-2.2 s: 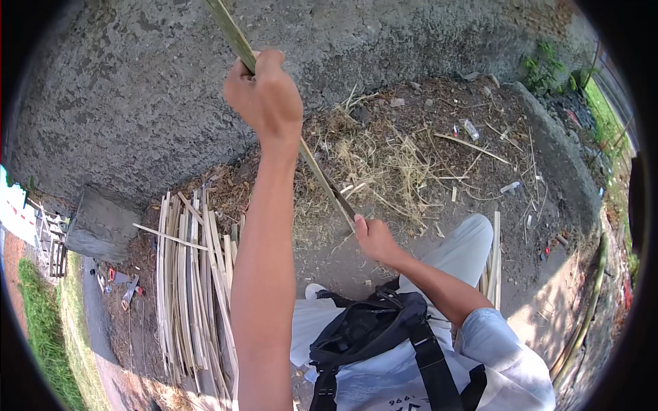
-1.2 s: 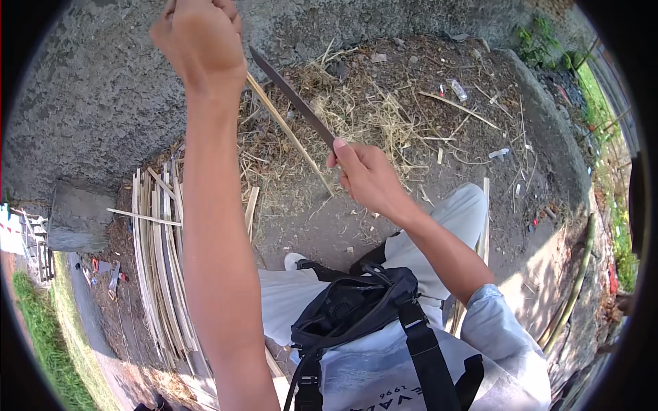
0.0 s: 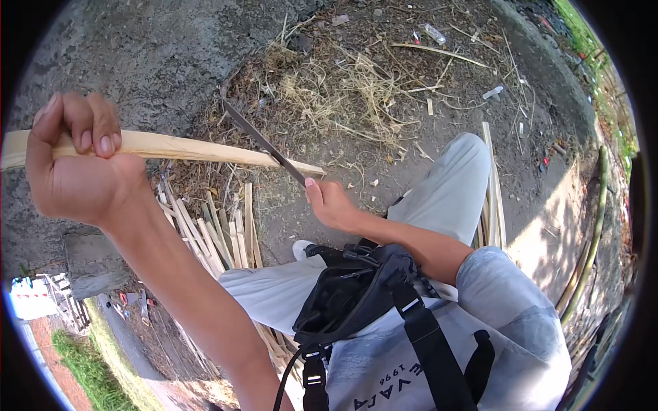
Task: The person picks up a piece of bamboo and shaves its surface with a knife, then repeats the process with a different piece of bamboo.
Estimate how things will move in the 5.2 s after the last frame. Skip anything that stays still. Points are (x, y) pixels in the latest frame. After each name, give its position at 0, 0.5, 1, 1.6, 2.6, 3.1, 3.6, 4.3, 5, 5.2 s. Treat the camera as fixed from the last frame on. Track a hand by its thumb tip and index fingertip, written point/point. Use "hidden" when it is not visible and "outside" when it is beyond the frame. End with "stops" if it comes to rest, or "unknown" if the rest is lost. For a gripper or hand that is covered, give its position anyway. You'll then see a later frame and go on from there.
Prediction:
long split bamboo strip: (175, 148) (162, 185) (174, 180) (162, 190) (177, 196) (182, 199) (157, 194) (152, 194) (155, 179) (160, 176)
long dark-bladed knife: (271, 150) (288, 176) (284, 159) (295, 176) (308, 184) (286, 189) (318, 184) (318, 180) (329, 185) (314, 183)
left hand: (54, 104)/(66, 147) (46, 167)/(61, 205) (47, 171)/(60, 204) (48, 180)/(64, 213) (52, 214)/(59, 233) (55, 213)/(63, 236) (52, 189)/(62, 215) (53, 184)/(63, 212) (52, 160)/(59, 183) (57, 160)/(63, 182)
right hand: (307, 181)/(311, 199) (301, 185)/(312, 203) (316, 180)/(324, 201) (305, 185)/(318, 202) (318, 191)/(326, 203) (316, 202)/(325, 216) (325, 196)/(336, 210) (332, 194)/(340, 207) (338, 198)/(346, 209) (332, 201)/(338, 211)

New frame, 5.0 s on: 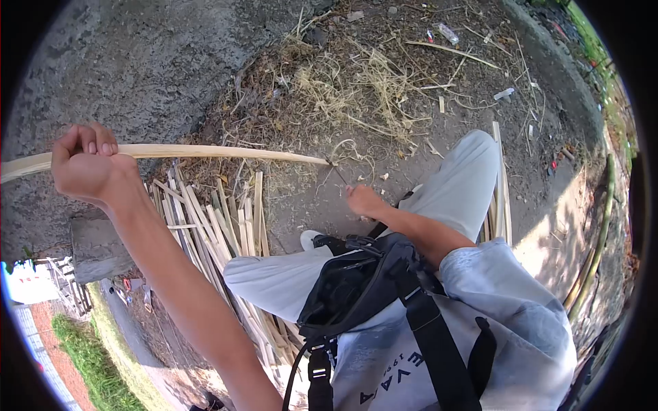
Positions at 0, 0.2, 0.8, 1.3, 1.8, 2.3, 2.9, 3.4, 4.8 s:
long split bamboo strip: (173, 151) (178, 150) (183, 149) (199, 132) (185, 132) (162, 130) (160, 138) (139, 218) (196, 246)
long dark-bladed knife: (340, 176) (325, 172) (347, 176) (356, 183) (357, 182) (344, 171) (359, 175) (353, 152) (341, 184)
left hand: (70, 126)/(75, 149) (75, 127)/(80, 149) (77, 124)/(78, 148) (79, 95)/(82, 116) (88, 92)/(84, 116) (88, 86)/(89, 107) (83, 97)/(85, 122) unknown
right hand: (349, 188)/(356, 200) (342, 190)/(348, 201) (346, 188)/(354, 206) (366, 202)/(373, 202) (371, 203)/(375, 201) (353, 194)/(357, 200) (364, 192)/(367, 199) (365, 183)/(373, 193) (356, 197)/(371, 207)

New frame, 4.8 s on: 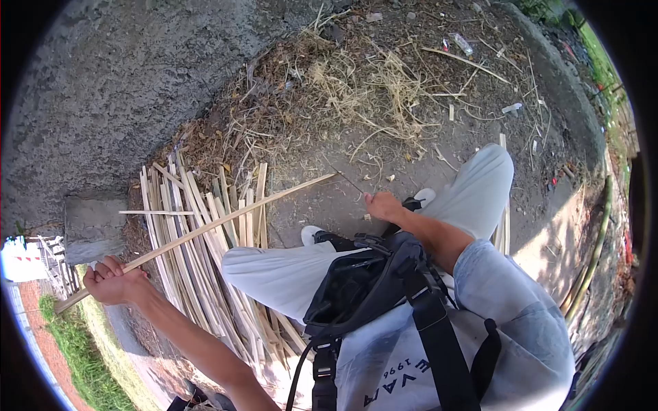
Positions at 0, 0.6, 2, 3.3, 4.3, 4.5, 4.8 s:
long split bamboo strip: (200, 231) (204, 221) (212, 225) (227, 230) (216, 219) (210, 223) (207, 224)
long dark-bladed knife: (350, 181) (345, 183) (333, 186) (329, 183) (306, 190) (336, 179) (345, 181)
left hand: (85, 268)/(101, 284) (85, 253)/(97, 269) (87, 274)/(98, 286) (103, 314)/(105, 317) (89, 280)/(96, 288) (86, 283)/(95, 292) (86, 276)/(92, 288)
right hand: (364, 195)/(377, 206) (363, 196)/(374, 204) (347, 195)/(359, 204) (338, 188)/(349, 203) (333, 203)/(341, 211) (350, 191)/(358, 207) (356, 194)/(364, 209)

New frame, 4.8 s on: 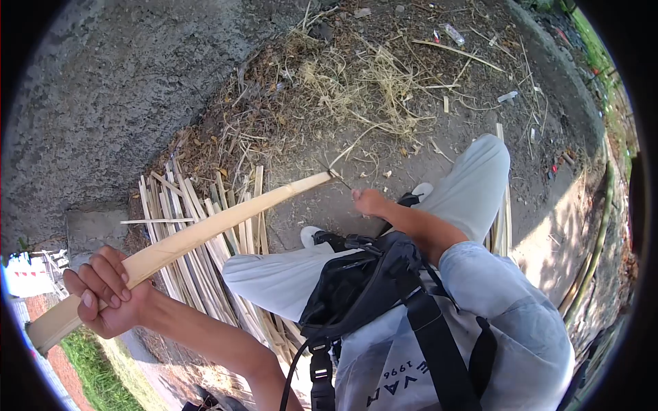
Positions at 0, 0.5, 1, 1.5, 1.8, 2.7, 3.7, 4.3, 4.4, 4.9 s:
long split bamboo strip: (197, 234) (187, 242) (186, 243) (192, 241) (198, 241) (210, 232) (216, 227) (219, 240) (219, 240) (229, 252)
long dark-bladed knife: (340, 180) (341, 181) (340, 179) (332, 179) (316, 187) (312, 172) (310, 186) (340, 173) (335, 170) (308, 177)
left hand: (86, 292)/(93, 302) (83, 288)/(90, 298) (82, 290)/(90, 298) (84, 291)/(91, 301) (88, 296)/(96, 308) (98, 321)/(96, 316) (101, 319)/(100, 311) (119, 342)/(112, 323) (119, 345)/(111, 322) (144, 376)/(133, 348)
right hand: (352, 193)/(361, 207) (353, 192)/(362, 204) (353, 189)/(362, 204) (348, 190)/(360, 207) (337, 200)/(351, 209) (327, 189)/(339, 204) (326, 190)/(338, 206) (344, 185)/(353, 201) (345, 184)/(355, 199) (326, 189)/(338, 203)

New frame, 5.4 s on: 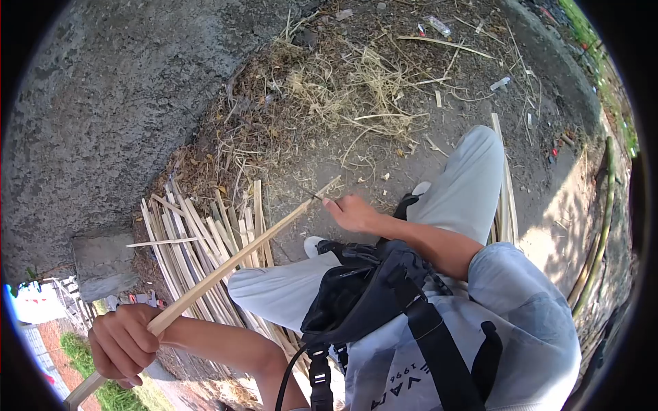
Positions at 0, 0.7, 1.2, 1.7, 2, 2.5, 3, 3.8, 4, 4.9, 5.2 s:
long split bamboo strip: (218, 274) (216, 271) (199, 277) (205, 282) (204, 283) stops
long dark-bladed knife: (313, 194) (335, 181) (337, 183) (349, 182) (341, 179) (318, 190) (321, 182) (339, 185) (325, 193) (344, 188) (341, 189)
left hand: (140, 387)/(131, 364) (133, 380)/(126, 358) (127, 370)/(119, 351) (135, 361)/(131, 355) (136, 358)/(134, 355) (137, 365)/(137, 359) (132, 363)/(131, 358) (130, 360)/(129, 356) (134, 363)/(134, 359) (124, 351)/(131, 354) (128, 355)/(134, 358)
right hand: (327, 202)/(341, 215) (343, 189)/(355, 202) (350, 193)/(363, 199) (363, 193)/(375, 198) (356, 185)/(372, 195) (334, 203)/(347, 216) (336, 195)/(349, 206) (348, 193)/(361, 204) (345, 200)/(361, 208) (362, 198)/(376, 203) (359, 197)/(376, 204)

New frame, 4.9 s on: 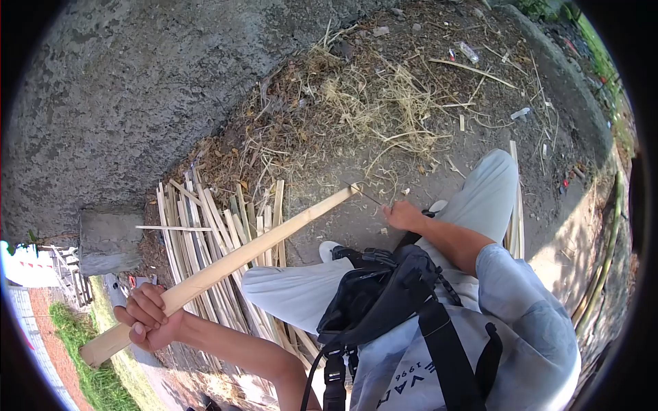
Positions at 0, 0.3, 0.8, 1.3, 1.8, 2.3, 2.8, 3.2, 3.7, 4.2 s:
long split bamboo strip: (226, 266) (229, 267) (234, 270) (242, 287) (234, 254) (225, 238) (222, 234) (234, 246) (244, 270) (246, 270)
long dark-bladed knife: (367, 196) (365, 197) (374, 195) (374, 192) (366, 178) (366, 174) (366, 173) (368, 183) (368, 194) (366, 194)
left hand: (134, 323)/(140, 328) (138, 328)/(143, 333) (141, 332)/(147, 337) (160, 360)/(165, 362) (130, 304)/(131, 294) (138, 280)/(114, 269) (160, 254)/(154, 234) (161, 263)/(182, 274) (178, 294)/(199, 306) (179, 294)/(201, 308)
right hand: (383, 208)/(396, 215) (382, 207)/(396, 215) (387, 204)/(398, 210) (388, 200)/(399, 210) (382, 190)/(396, 204) (381, 188)/(393, 201) (381, 188)/(394, 200) (377, 191)/(390, 204) (381, 202)/(394, 209) (382, 203)/(395, 209)

